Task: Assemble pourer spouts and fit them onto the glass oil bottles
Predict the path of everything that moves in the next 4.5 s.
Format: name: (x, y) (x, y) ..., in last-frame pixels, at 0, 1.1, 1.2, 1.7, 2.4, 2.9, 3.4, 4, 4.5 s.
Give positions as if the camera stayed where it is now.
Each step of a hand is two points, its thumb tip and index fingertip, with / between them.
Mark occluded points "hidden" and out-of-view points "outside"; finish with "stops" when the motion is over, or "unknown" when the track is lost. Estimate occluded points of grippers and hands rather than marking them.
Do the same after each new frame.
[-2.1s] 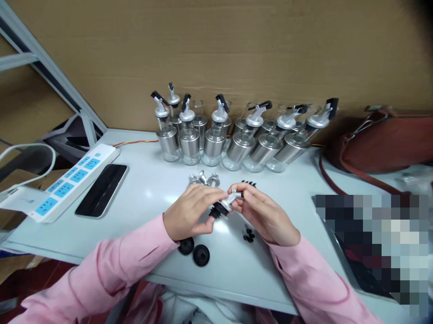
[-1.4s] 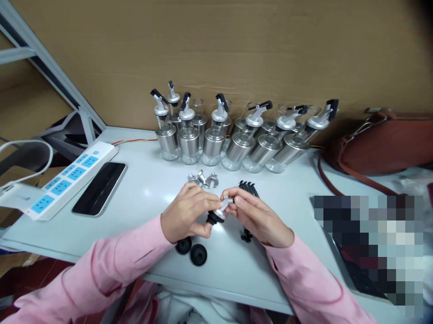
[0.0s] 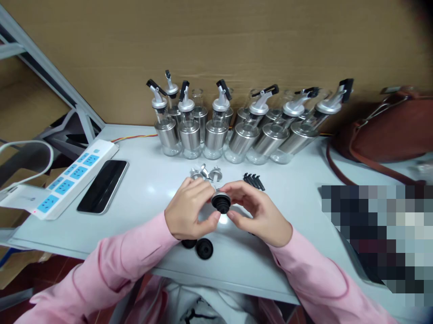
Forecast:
silver pourer spout with black stopper: (221, 202) (221, 213) (221, 213) (221, 213) (224, 197) (220, 198) (219, 194) (216, 199) (215, 199)
black spout lever: hidden hidden hidden hidden hidden hidden (245, 184) (235, 195) (231, 197)
left hand: (220, 211)/(215, 207) (215, 222)/(213, 221) (215, 221)/(212, 220) (214, 221)/(207, 221) (222, 211)/(224, 194) (222, 211)/(231, 203) (215, 203)/(228, 203) (213, 203)/(225, 192) (210, 202)/(228, 187)
right hand: (227, 213)/(222, 193) (229, 227)/(226, 213) (230, 226)/(227, 215) (231, 227)/(226, 220) (226, 210)/(228, 199) (227, 205)/(231, 200) (251, 189)/(245, 190) (240, 200)/(239, 199) (237, 197)/(231, 199)

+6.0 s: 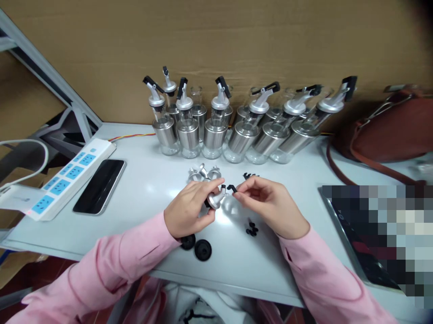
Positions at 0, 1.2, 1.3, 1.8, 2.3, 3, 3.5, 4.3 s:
silver pourer spout with black stopper: (214, 199) (215, 203) (215, 203) (215, 204) (216, 207) (217, 215) stops
black spout lever: (232, 188) (227, 194) (227, 194) (226, 195) (228, 200) (230, 206) (228, 208) (226, 204)
left hand: (210, 206)/(226, 183) (211, 207)/(228, 188) (211, 207)/(228, 188) (211, 208)/(226, 187) (212, 213)/(229, 190) (211, 218)/(232, 195) (212, 219)/(235, 195) (213, 217)/(228, 193)
right hand: (235, 194)/(239, 196) (221, 210)/(233, 205) (220, 209)/(233, 204) (222, 212)/(232, 195) (231, 209)/(223, 197) (229, 218)/(222, 209) (227, 216)/(219, 211) (226, 216)/(217, 210)

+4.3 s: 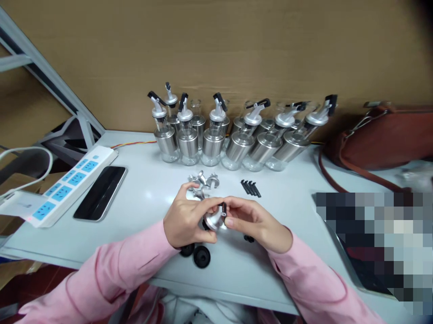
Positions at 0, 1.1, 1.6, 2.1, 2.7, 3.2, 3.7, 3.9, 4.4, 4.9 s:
silver pourer spout with black stopper: (214, 219) (251, 187) (263, 194) (263, 199) (260, 185) (278, 185) (256, 204) (257, 208) (257, 211) (259, 219)
black spout lever: (224, 210) (266, 171) (277, 182) (265, 193) (261, 174) (306, 165) (277, 185) (283, 196) (279, 195) (275, 210)
glass oil bottle with steel sleeve: (198, 129) (198, 129) (199, 128) hidden (238, 235) (235, 224) (232, 222) (232, 222) (231, 223) (230, 229)
left hand: (212, 223)/(226, 200) (198, 109)/(199, 91) (207, 100)/(198, 95) unknown
right hand: (224, 221)/(216, 215) (260, 180)/(249, 178) (283, 172)/(266, 193) (269, 182)/(261, 194) (259, 178)/(255, 165) (274, 200)/(282, 184) (262, 216)/(267, 206) (253, 223)/(273, 216) (253, 225)/(267, 216) (256, 231)/(251, 232)

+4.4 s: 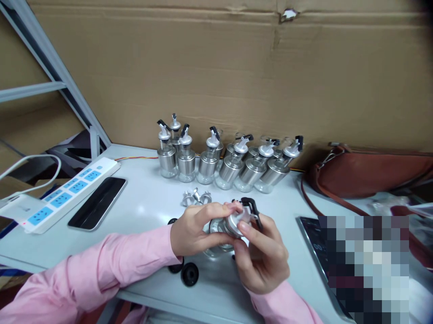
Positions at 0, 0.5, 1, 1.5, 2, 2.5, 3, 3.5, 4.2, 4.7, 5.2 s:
silver pourer spout with black stopper: (238, 222) (238, 229) (238, 231) (240, 231) (240, 230) (183, 152) (176, 141) (182, 146) (187, 139) stops
black spout lever: (252, 209) (248, 220) (249, 220) (248, 218) (248, 220) (180, 137) (176, 132) (179, 136) (186, 130) stops
glass oil bottle with steel sleeve: (219, 235) (217, 241) (217, 243) (219, 241) (219, 240) (195, 171) (182, 165) (187, 168) (190, 162) stops
steel-sleeved glass oil bottle with pourer: (186, 163) (186, 163) (186, 163) (186, 163) (186, 163) (189, 158) (191, 153) (194, 150) stops
left hand: (237, 242)/(238, 211) (235, 245)/(245, 222) (240, 250)/(243, 222) (233, 245)/(244, 239) (232, 242)/(241, 241) (191, 168)/(180, 162) (182, 151)/(175, 148) (186, 156)/(181, 151) (192, 164)/(184, 138) (192, 167)/(182, 137) (195, 195)/(192, 166)
right hand: (237, 238)/(243, 225) (239, 242)/(231, 238) (240, 248)/(248, 237) (237, 243)/(263, 233) (240, 246)/(262, 239) (269, 224)/(298, 207) (255, 217)/(271, 202) (256, 216)/(279, 200) (253, 218)/(270, 198) (246, 209)/(247, 202) (244, 209)/(241, 203)

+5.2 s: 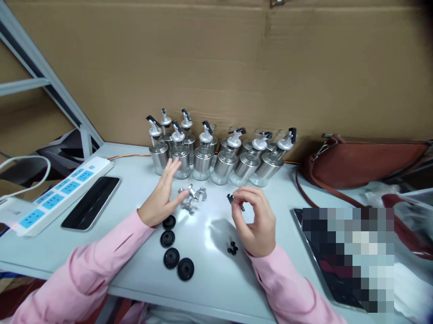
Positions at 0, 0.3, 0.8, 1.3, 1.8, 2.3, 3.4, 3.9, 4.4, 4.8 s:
silver spout body: (202, 193) (202, 193) (218, 198) (216, 198) (213, 208) (212, 216) (214, 211) stops
silver spout body: hidden hidden hidden hidden hidden (171, 179) (187, 189) stops
black round stopper: (185, 269) (185, 269) (185, 269) (185, 269) (185, 269) (185, 269) (185, 269) (185, 269) (192, 254) (193, 243)
black round stopper: (171, 258) (171, 258) (171, 258) (171, 258) (171, 258) (171, 258) (171, 258) (171, 258) (175, 255) (181, 249)
black round stopper: (169, 222) (169, 222) (169, 222) (169, 222) (169, 222) (169, 222) (169, 222) (169, 222) (176, 229) hidden
left hand: (188, 191)/(184, 162) (193, 211)/(195, 181) (200, 219)/(208, 194) (198, 209)/(204, 206) (200, 209)/(205, 207) (212, 232)/(212, 216) (182, 195)/(186, 189) (185, 195)/(184, 192) (187, 265)/(193, 235) (195, 248)/(200, 244)
right hand: (236, 204)/(233, 198) (230, 206)/(223, 202) (224, 204)/(218, 197) (221, 205)/(214, 197) (220, 210)/(215, 206) (213, 218)/(215, 218) (221, 204)/(217, 202) stops

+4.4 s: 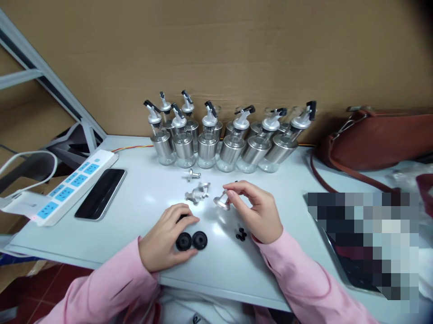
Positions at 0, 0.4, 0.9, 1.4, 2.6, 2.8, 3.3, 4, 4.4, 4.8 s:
silver spout body: (222, 200) (223, 200) (223, 200) (222, 200) (221, 201) (221, 201) (222, 200) (221, 207) (221, 210) (217, 205)
black round stopper: (200, 240) (201, 231) (199, 222) (198, 222) (193, 214) (194, 215) hidden hidden hidden hidden
black round stopper: (183, 241) (189, 236) (186, 233) (187, 233) (198, 227) (199, 226) (201, 227) hidden hidden hidden
left hand: (195, 251)/(200, 222) (202, 235)/(207, 231) (198, 247)/(208, 221) (197, 246)/(203, 217) (196, 236)/(206, 224) (196, 230)/(205, 226) (205, 230)/(210, 214) (221, 223)/(220, 211) (220, 224)/(219, 214) (217, 219)/(217, 208)
right hand: (229, 191)/(224, 191) (229, 191)/(224, 191) (230, 191)/(224, 191) (230, 191)/(224, 191) (228, 193)/(222, 192) (227, 192)/(221, 192) (227, 193)/(222, 192) (233, 208)/(236, 213) (238, 224)/(239, 230) (237, 218)/(233, 218)

